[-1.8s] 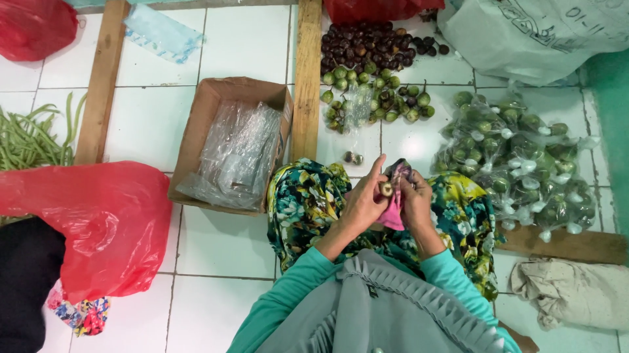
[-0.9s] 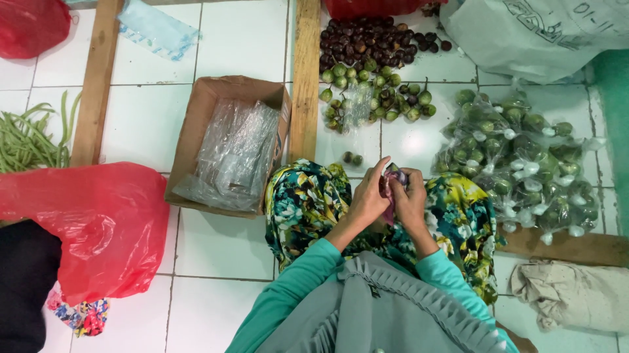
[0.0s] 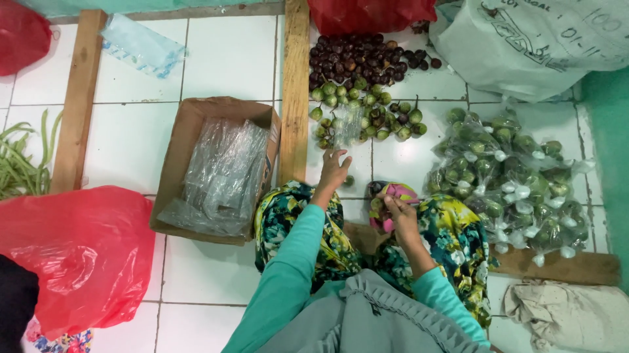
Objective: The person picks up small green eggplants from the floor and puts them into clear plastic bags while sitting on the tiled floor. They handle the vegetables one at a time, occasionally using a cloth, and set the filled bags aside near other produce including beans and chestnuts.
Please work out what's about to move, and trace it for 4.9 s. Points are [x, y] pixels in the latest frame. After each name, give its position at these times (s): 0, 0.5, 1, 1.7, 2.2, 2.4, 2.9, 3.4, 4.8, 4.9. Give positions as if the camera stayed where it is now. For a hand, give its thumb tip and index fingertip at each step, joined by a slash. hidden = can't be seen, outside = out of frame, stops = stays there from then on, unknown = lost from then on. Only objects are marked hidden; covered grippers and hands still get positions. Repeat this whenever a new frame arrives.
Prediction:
pink cloth with yellow trim: [392, 203] [390, 204] [367, 244] stops
small green eggplant: [377, 205] [385, 202] [394, 169] [375, 177] [356, 187] [345, 189] hidden hidden hidden hidden
clear plastic bag with eggplants: [347, 145] [357, 162] [356, 184] [355, 188] [343, 192] [343, 191] [347, 187] [348, 200] [363, 241] [361, 238]
left hand: [352, 157]/[347, 153] [346, 179]/[352, 170] [343, 201]/[350, 190] [341, 207]/[348, 196] [339, 192]/[330, 172] [336, 179]/[336, 175] [342, 173]/[340, 172] [351, 195]/[348, 186] [362, 256]/[358, 263] [358, 245]/[353, 255]
right hand: [386, 194]/[380, 198] [394, 195]/[391, 203] [404, 165]/[403, 172] [374, 168]/[380, 171] [353, 182]/[358, 178] [352, 181]/[350, 176] [369, 197]/[370, 165] [336, 198]/[347, 192] [372, 217]/[373, 201] [383, 205]/[385, 190]

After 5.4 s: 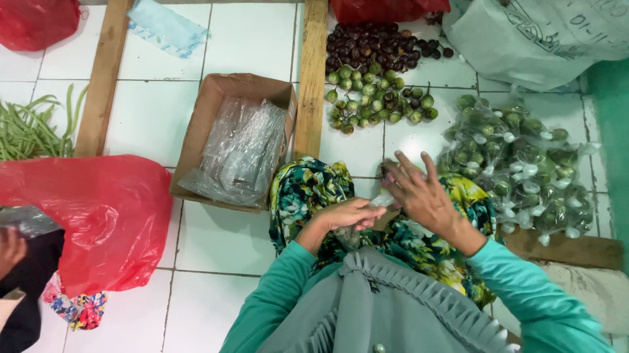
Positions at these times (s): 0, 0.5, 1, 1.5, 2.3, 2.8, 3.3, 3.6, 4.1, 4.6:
clear plastic bag with eggplants: [369, 210] [374, 199] [371, 205] [362, 223] [369, 191] [374, 187] [371, 197] [369, 196] [379, 197] [389, 191]
left hand: [383, 210]/[375, 221] [372, 202]/[369, 215] [375, 207]/[370, 218] [379, 215]/[376, 219] [369, 178]/[371, 167] [375, 184]/[368, 180] [369, 180]/[365, 184] [365, 178]/[365, 182] [377, 185]/[379, 184] [386, 181]/[392, 170]
right hand: [394, 186]/[386, 181] [420, 178]/[412, 157] [413, 180]/[409, 182] [376, 212]/[370, 200] [374, 181]/[372, 181] [379, 180]/[373, 176] [369, 187]/[374, 178] [377, 193]/[375, 171] [375, 188]/[379, 178] [402, 184]/[402, 180]

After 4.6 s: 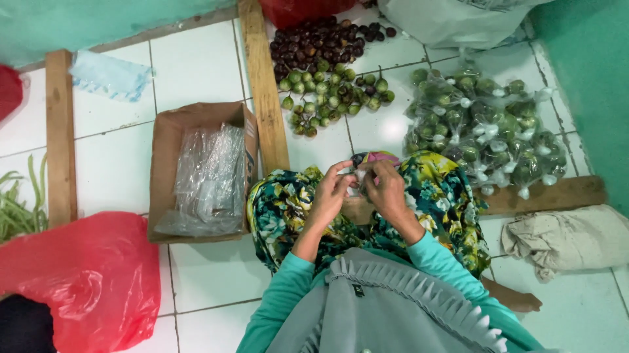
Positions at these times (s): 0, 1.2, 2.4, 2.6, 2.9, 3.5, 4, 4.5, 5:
clear plastic bag with eggplants: [355, 183] [512, 122] hidden hidden hidden hidden hidden hidden hidden
clear plastic bag: hidden hidden hidden hidden hidden hidden [226, 191] [275, 169] [314, 169]
left hand: [348, 176]/[351, 163] [509, 120]/[514, 109] [272, 168]/[272, 158] [223, 195]/[223, 185] [225, 204]/[221, 195] [233, 205]/[227, 196] [233, 211]/[222, 197] [295, 214]/[299, 199] [340, 193]/[341, 184]
right hand: [367, 173]/[365, 170] [519, 121]/[526, 104] [282, 167]/[273, 160] [231, 187]/[228, 186] [226, 198]/[227, 194] [225, 200]/[226, 196] [228, 199]/[232, 190] [296, 175]/[291, 170] [364, 181]/[361, 162]

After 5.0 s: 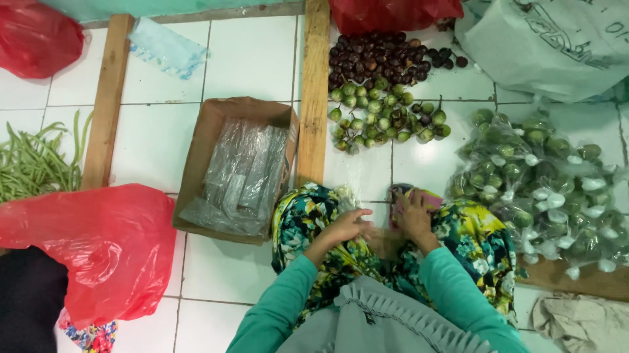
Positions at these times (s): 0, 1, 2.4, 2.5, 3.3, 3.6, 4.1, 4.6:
pink cloth with yellow trim: [416, 203] [406, 175] [419, 203] [413, 214] [404, 231] [405, 223] [410, 219] [418, 215]
clear plastic bag: [349, 191] hidden [358, 175] stops
small green eggplant: hidden [374, 82] [411, 189] [407, 195] [395, 211] [391, 219] stops
left hand: [372, 224]/[375, 214] [381, 89]/[367, 78] [418, 200]/[412, 185] [412, 206]/[410, 191] [403, 221]/[394, 196] [403, 231]/[379, 193] [398, 233]/[380, 198] [395, 230]/[386, 200]
right hand: [397, 213]/[397, 192] [420, 165]/[412, 151] [437, 180]/[424, 176] [428, 187]/[412, 183] [407, 206]/[406, 198] [392, 222]/[417, 192] [415, 208]/[426, 189] [431, 198]/[446, 191]

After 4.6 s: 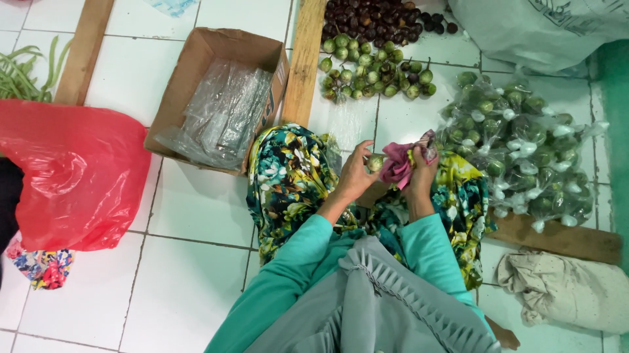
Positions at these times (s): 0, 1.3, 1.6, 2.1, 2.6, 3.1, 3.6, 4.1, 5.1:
pink cloth with yellow trim: [403, 163] [388, 158] [386, 165] [386, 158] [384, 158] [386, 150] [394, 149] [400, 138] [398, 142]
small green eggplant: [374, 163] [377, 163] [374, 166] [374, 168] [367, 165] [370, 162] [372, 160] [372, 156] [379, 144]
left hand: [378, 174]/[372, 142] [381, 174]/[370, 130] [378, 174]/[364, 129] [378, 176]/[359, 132] [380, 170]/[359, 129] [380, 176]/[366, 131] [376, 170]/[350, 132] [379, 161]/[362, 129] [353, 126]/[349, 126]
right hand: [417, 144]/[431, 141] [389, 153]/[396, 137] [383, 151]/[392, 142] [379, 156]/[402, 135] [364, 155]/[390, 135] [363, 157]/[394, 132] [389, 146]/[404, 133] [381, 142]/[380, 141] [395, 133]/[391, 135]

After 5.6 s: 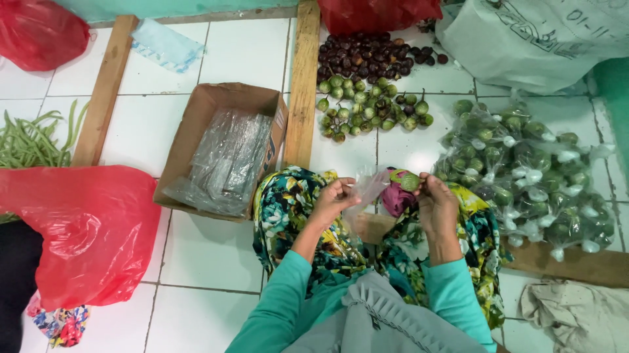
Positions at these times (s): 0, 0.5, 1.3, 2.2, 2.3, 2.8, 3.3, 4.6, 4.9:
pink cloth with yellow trim: [398, 193] [398, 193] [398, 193] [393, 179] [409, 173] [424, 163] [423, 159] [376, 187] [383, 184]
clear plastic bag: [366, 194] [373, 213] [361, 201] [328, 175] [325, 165] stops
small green eggplant: [409, 182] [387, 199] [361, 206] [357, 196] [361, 192] hidden hidden hidden hidden
left hand: [360, 200]/[355, 183] [371, 217]/[369, 196] [359, 196]/[362, 204] [322, 169]/[301, 137] [333, 157]/[324, 126] [415, 115]/[414, 112] [427, 111]/[410, 118] [375, 194]/[370, 196] [374, 192]/[373, 198]
right hand: [431, 178]/[423, 175] [390, 197]/[388, 194] [368, 198]/[366, 181] [396, 180]/[396, 163] [409, 174]/[411, 155] [437, 156]/[444, 149] [437, 153]/[436, 148] [379, 180]/[379, 180] [385, 180]/[380, 184]

